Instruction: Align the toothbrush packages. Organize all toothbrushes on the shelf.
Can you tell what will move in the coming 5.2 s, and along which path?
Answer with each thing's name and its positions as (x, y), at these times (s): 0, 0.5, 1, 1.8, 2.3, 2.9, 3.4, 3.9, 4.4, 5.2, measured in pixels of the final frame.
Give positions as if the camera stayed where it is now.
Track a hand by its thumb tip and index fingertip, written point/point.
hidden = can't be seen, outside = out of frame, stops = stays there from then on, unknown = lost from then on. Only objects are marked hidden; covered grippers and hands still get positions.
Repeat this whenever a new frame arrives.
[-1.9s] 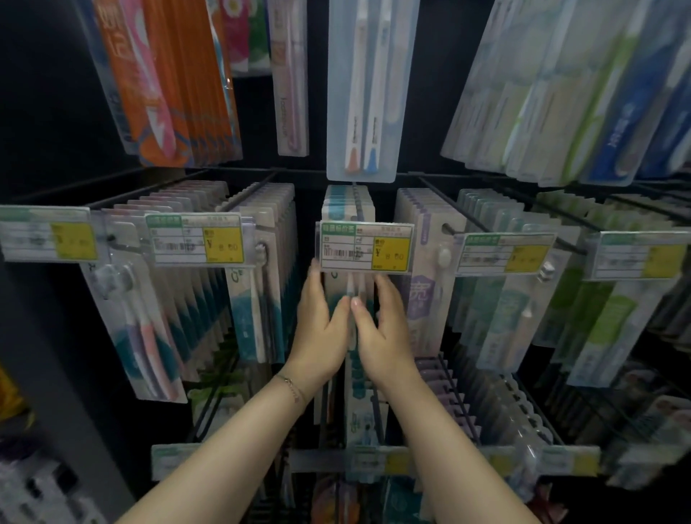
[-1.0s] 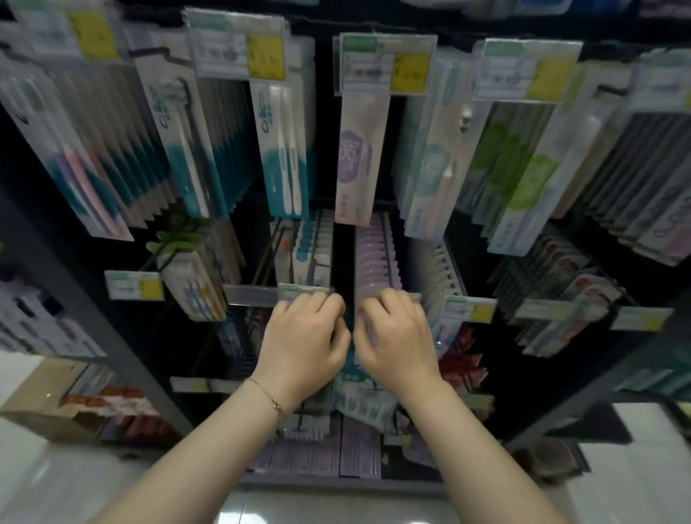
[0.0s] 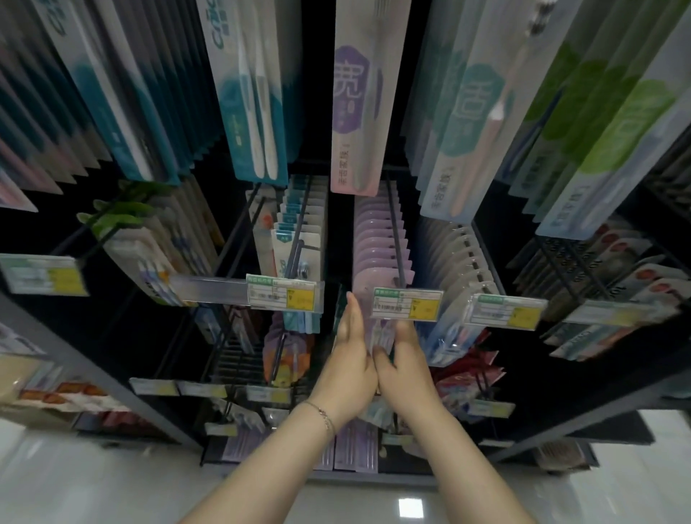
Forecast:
row of green-topped toothbrush packs: (157, 243) (157, 243) (157, 243) (171, 254) (187, 253) (184, 252) (171, 233) stops
left hand: (378, 345)/(348, 288) (371, 363)/(361, 314) (270, 372)/(273, 364) (119, 278)/(102, 236) (147, 294)/(145, 295) (132, 279)/(126, 247) (177, 352)/(192, 333) (325, 360)/(330, 348) (403, 358)/(407, 332) (448, 364)/(448, 311)
right hand: (379, 346)/(386, 300) (389, 355)/(400, 314) (317, 382)/(323, 383) (125, 289)/(141, 234) (96, 254)/(163, 226) (159, 291)/(176, 251) (230, 357)/(238, 323) (370, 368)/(370, 341) (449, 370)/(448, 340) (457, 359)/(463, 315)

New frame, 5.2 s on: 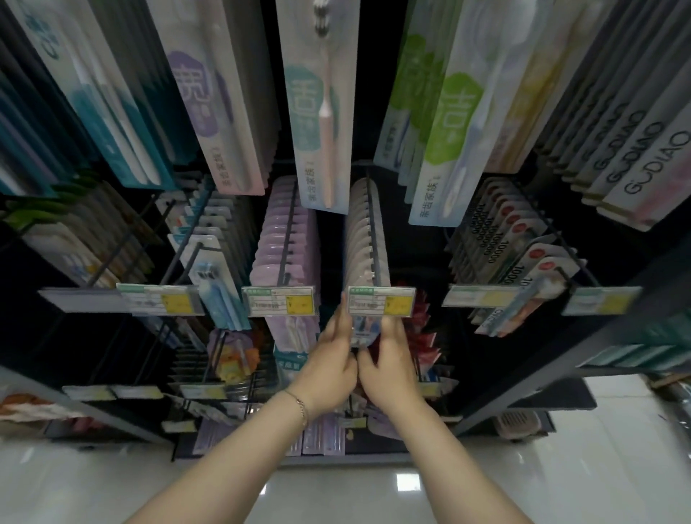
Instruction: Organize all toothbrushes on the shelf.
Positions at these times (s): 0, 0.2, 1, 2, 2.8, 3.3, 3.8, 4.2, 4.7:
row of rounded white and blue toothbrush packs: (366, 270) (369, 271) (397, 265) stops
row of white toothbrush packs with red dots: (513, 259) (513, 259) (513, 259) (532, 253) (524, 273) stops
row of GuDiao pink toothbrush packs: (632, 124) (632, 124) (632, 124) (632, 124) (632, 124) (632, 103) (638, 70) (650, 76) (659, 101)
left hand: (354, 353)/(357, 301) (356, 351)/(346, 299) (451, 348)/(455, 321) (567, 287)/(547, 251) (535, 327)/(535, 321) outside outside outside (555, 109)/(561, 98)
right hand: (364, 346)/(371, 304) (375, 346)/(388, 299) (507, 339)/(518, 311) (526, 312)/(522, 296) (593, 342)/(582, 342) outside outside outside (562, 143)/(568, 102)

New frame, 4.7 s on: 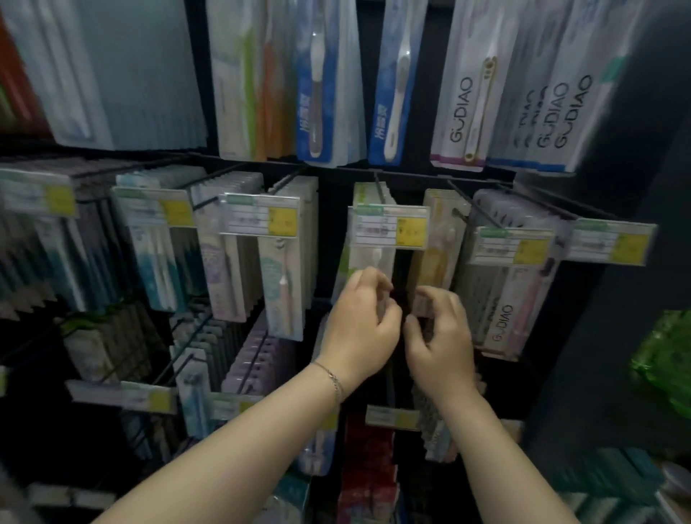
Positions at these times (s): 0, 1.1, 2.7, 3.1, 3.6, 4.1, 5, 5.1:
row of toothbrush packs with green labels: (367, 254) (367, 254) (369, 278) stops
left hand: (391, 296)/(392, 292) (263, 270)/(256, 240) (350, 266)/(370, 271) (333, 296)/(340, 309) (291, 344)/(286, 353) (189, 329)/(191, 323) (206, 278)/(201, 232) (191, 275)/(185, 236)
right hand: (410, 312)/(414, 288) (287, 277)/(308, 244) (371, 271)/(360, 277) (391, 283)/(398, 276) (397, 316)/(395, 317) (250, 320)/(257, 303) (208, 267)/(243, 238) (212, 269)/(235, 244)

